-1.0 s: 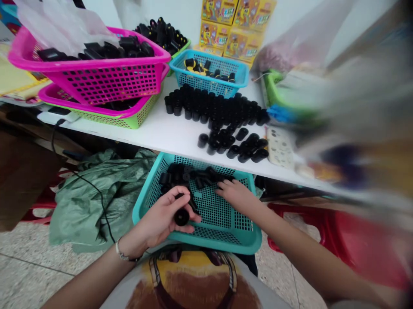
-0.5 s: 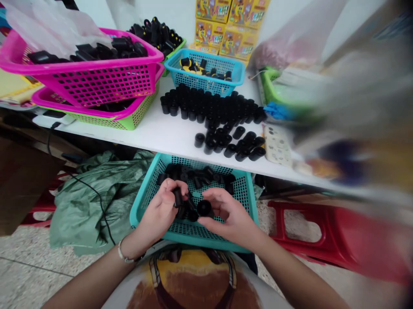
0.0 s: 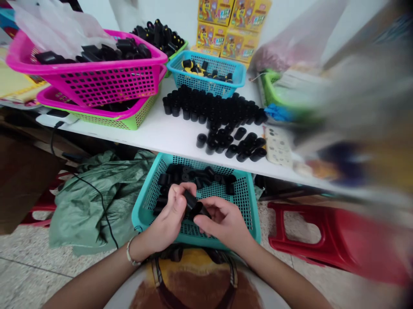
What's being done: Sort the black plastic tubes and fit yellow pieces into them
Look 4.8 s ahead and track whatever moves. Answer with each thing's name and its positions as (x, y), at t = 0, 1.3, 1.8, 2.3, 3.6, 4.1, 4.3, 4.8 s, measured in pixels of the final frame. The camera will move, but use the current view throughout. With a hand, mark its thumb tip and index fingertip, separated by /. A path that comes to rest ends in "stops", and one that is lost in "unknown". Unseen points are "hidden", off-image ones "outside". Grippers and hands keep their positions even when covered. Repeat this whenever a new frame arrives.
black plastic tube: hidden hidden hidden (211, 185) (214, 222) (156, 268) (148, 264) (235, 203)
handful of black plastic inserts: hidden hidden hidden outside (198, 187) (198, 190) (198, 189) (206, 202)
right hand: (194, 221)/(197, 209) (225, 143)/(261, 115) (209, 185)/(204, 180) (211, 188)/(206, 181) (213, 236)/(195, 234) (169, 268)/(146, 275) (164, 271)/(150, 268) (225, 208)/(215, 193)

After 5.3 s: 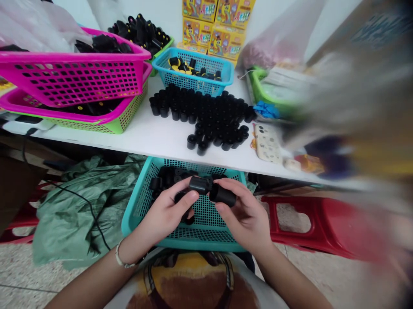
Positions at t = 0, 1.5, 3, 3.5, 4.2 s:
black plastic tube: (223, 195) (247, 144) stops
handful of black plastic inserts: (194, 189) (178, 197) (173, 204) (173, 205) (182, 201)
black plastic tube: hidden (210, 194) (236, 173) (245, 155) (245, 155)
left hand: (197, 191)/(202, 181) (183, 195)/(183, 183) (187, 206)/(183, 194) (171, 184)/(180, 188) (187, 195)/(189, 191)
right hand: (218, 204)/(219, 185) (212, 200)/(206, 186) (227, 179)/(237, 167) (225, 179)/(226, 175) (200, 220)/(202, 201)

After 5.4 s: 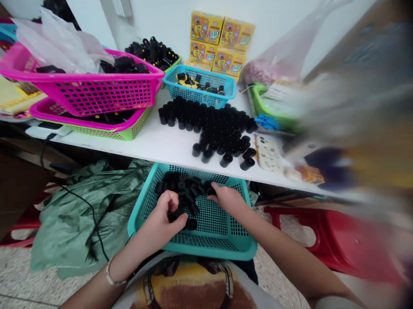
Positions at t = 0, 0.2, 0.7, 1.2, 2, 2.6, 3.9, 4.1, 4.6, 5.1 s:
handful of black plastic inserts: (174, 211) (186, 210) (190, 208) hidden hidden hidden hidden hidden hidden hidden
black plastic tube: hidden hidden (207, 212) (202, 220) (235, 159) (248, 164) (248, 164) (248, 164) (248, 164) hidden
handful of black plastic inserts: hidden hidden hidden hidden hidden hidden (191, 207) (192, 209) (177, 198) (178, 200)
black plastic tube: hidden hidden hidden hidden hidden hidden (223, 205) (221, 206) (236, 184) (249, 162)
left hand: (184, 213)/(176, 207) (191, 212)/(186, 204) (189, 211)/(192, 199) (196, 222)/(204, 208) (126, 61)/(119, 29) (144, 91)/(146, 83) (180, 203)/(194, 201) (184, 208)/(197, 203) (166, 185)/(181, 187) (166, 184)/(183, 186)
right hand: (209, 196)/(211, 190) (207, 204)/(210, 199) (204, 221)/(202, 206) (198, 224)/(195, 206) (231, 162)/(237, 148) (191, 218)/(186, 205) (219, 213)/(224, 198) (216, 213)/(219, 200) (228, 189)/(236, 181) (227, 172)/(231, 158)

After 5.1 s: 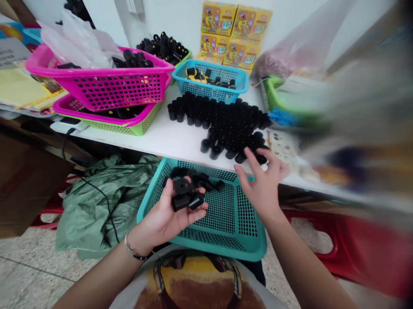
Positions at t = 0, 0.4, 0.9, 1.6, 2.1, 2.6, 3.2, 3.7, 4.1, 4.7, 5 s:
handful of black plastic inserts: (186, 194) (195, 198) (194, 197) (195, 199) (195, 197) (193, 201) (175, 199) (156, 199) (174, 202) (187, 209) (189, 211)
black plastic tube: hidden hidden hidden (223, 191) (204, 206) (201, 230) (270, 165) (267, 161) stops
black plastic tube: hidden hidden hidden hidden hidden hidden hidden hidden (197, 210) (200, 222) (198, 220)
left hand: (174, 177)/(191, 180) (186, 188)/(199, 188) (186, 181)/(201, 191) (210, 206)/(205, 195) (206, 217)/(199, 207) (211, 251)/(204, 226) (175, 188)/(161, 219) (158, 189)/(151, 205) (172, 193)/(172, 203) (190, 212)/(183, 217) (192, 217)/(185, 223)
right hand: (236, 168)/(241, 154) (199, 211)/(200, 189) (205, 212)/(197, 196) (227, 201)/(225, 186) (210, 212)/(201, 197) (205, 252)/(189, 221) (261, 166)/(272, 158) (200, 218)/(198, 210) (194, 219)/(199, 206) (199, 225)/(195, 221) (196, 227)/(193, 224)

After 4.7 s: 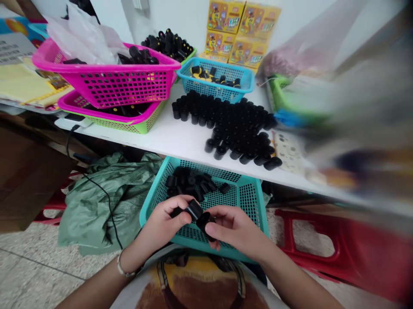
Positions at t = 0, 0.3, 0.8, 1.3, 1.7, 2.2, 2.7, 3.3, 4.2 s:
black plastic tube: (205, 223) (203, 221) (237, 163) (231, 156) stops
black plastic tube: hidden hidden hidden (204, 209) (201, 226) (206, 220) (209, 217) (219, 215) (236, 208)
black plastic insert: hidden hidden hidden hidden hidden hidden hidden (179, 208) (212, 203)
left hand: (195, 213)/(187, 218) (197, 218)/(190, 224) (185, 211)/(189, 201) (204, 219)/(205, 212) (201, 193)/(200, 183) (167, 172)/(163, 172) (180, 212)/(188, 200) (181, 204)/(182, 204) (211, 204)/(203, 212)
right hand: (204, 226)/(200, 222) (201, 229)/(197, 226) (234, 169)/(237, 158) (208, 215)/(195, 201) (209, 216)/(199, 211) (206, 234)/(196, 225) (210, 222)/(201, 218) (217, 221)/(210, 215) (235, 216)/(238, 206)

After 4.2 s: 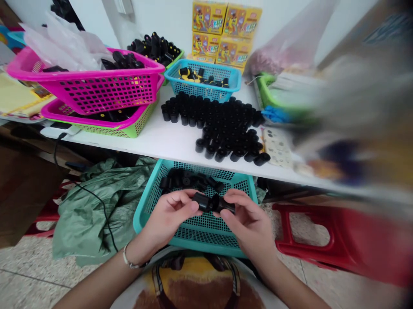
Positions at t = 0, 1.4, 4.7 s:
cluster of black tubes: (219, 122) (218, 117) (210, 119)
left hand: (200, 203)/(193, 212) (215, 158)/(199, 118) (214, 232)/(226, 219)
right hand: (224, 213)/(226, 203) (215, 156)/(229, 127) (212, 210)/(202, 196)

